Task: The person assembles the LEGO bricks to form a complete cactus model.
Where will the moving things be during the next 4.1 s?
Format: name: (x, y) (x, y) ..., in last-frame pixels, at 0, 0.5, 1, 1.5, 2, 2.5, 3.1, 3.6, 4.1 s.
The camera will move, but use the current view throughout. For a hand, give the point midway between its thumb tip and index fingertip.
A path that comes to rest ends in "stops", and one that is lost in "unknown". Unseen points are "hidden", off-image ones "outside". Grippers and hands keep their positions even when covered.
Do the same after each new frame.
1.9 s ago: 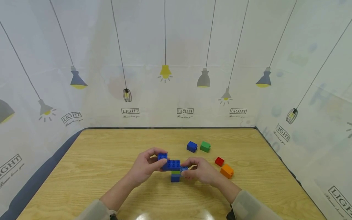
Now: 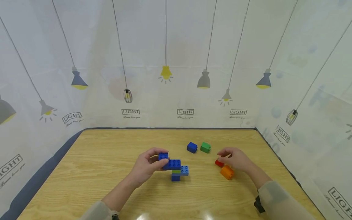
flat red LEGO brick: (219, 163) (218, 161) (219, 153) (208, 157) (192, 163) (188, 167) stops
right hand: (216, 155) (215, 158) (214, 152) (205, 152) (192, 162) (186, 164) stops

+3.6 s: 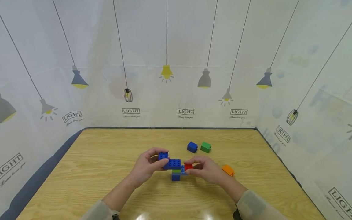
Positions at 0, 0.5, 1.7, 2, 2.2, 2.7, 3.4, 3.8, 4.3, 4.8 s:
orange LEGO brick: (228, 170) (228, 170) (228, 170) (228, 170) (227, 173) (228, 172) (223, 165) (214, 163) (203, 162) (196, 164)
right hand: (186, 164) (185, 164) (206, 159) (216, 161) (223, 166) (226, 170) (220, 163) (211, 160) (203, 158) (195, 160)

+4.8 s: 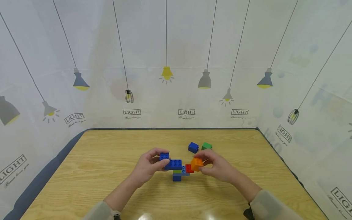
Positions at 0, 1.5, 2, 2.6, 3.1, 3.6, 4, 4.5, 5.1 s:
right hand: (196, 160) (190, 160) (191, 156) (190, 158) (191, 158) (198, 153) (206, 147) (207, 143) (206, 146)

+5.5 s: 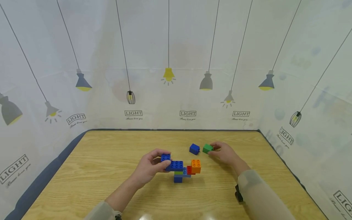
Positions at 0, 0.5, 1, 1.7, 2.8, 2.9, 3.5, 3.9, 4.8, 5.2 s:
green LEGO brick: (208, 149) (211, 148) (212, 147) (198, 148) (182, 158) (181, 158) (179, 160) stops
right hand: (207, 147) (210, 147) (210, 145) (197, 144) (179, 153) (179, 153) (177, 154) stops

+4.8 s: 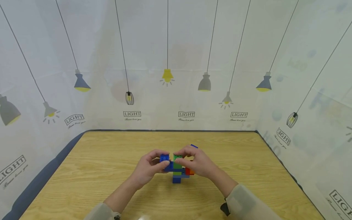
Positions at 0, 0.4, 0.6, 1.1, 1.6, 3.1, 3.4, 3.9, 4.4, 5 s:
blue square LEGO brick: (194, 146) (194, 146) (194, 146) (194, 146) (194, 146) (192, 150) (192, 150) (193, 150) (196, 149) (202, 146)
right hand: (176, 156) (175, 156) (175, 156) (176, 155) (175, 156) (193, 146) (192, 146) (193, 148) (197, 145) (201, 142)

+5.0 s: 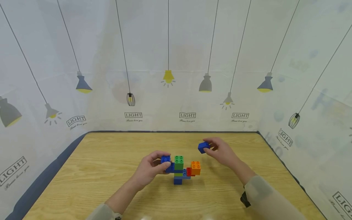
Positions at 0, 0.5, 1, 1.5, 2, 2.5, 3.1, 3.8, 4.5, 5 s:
blue square LEGO brick: (203, 147) (204, 147) (194, 149) (183, 154) (179, 156) stops
right hand: (203, 143) (202, 143) (193, 145) (181, 150) (176, 150) stops

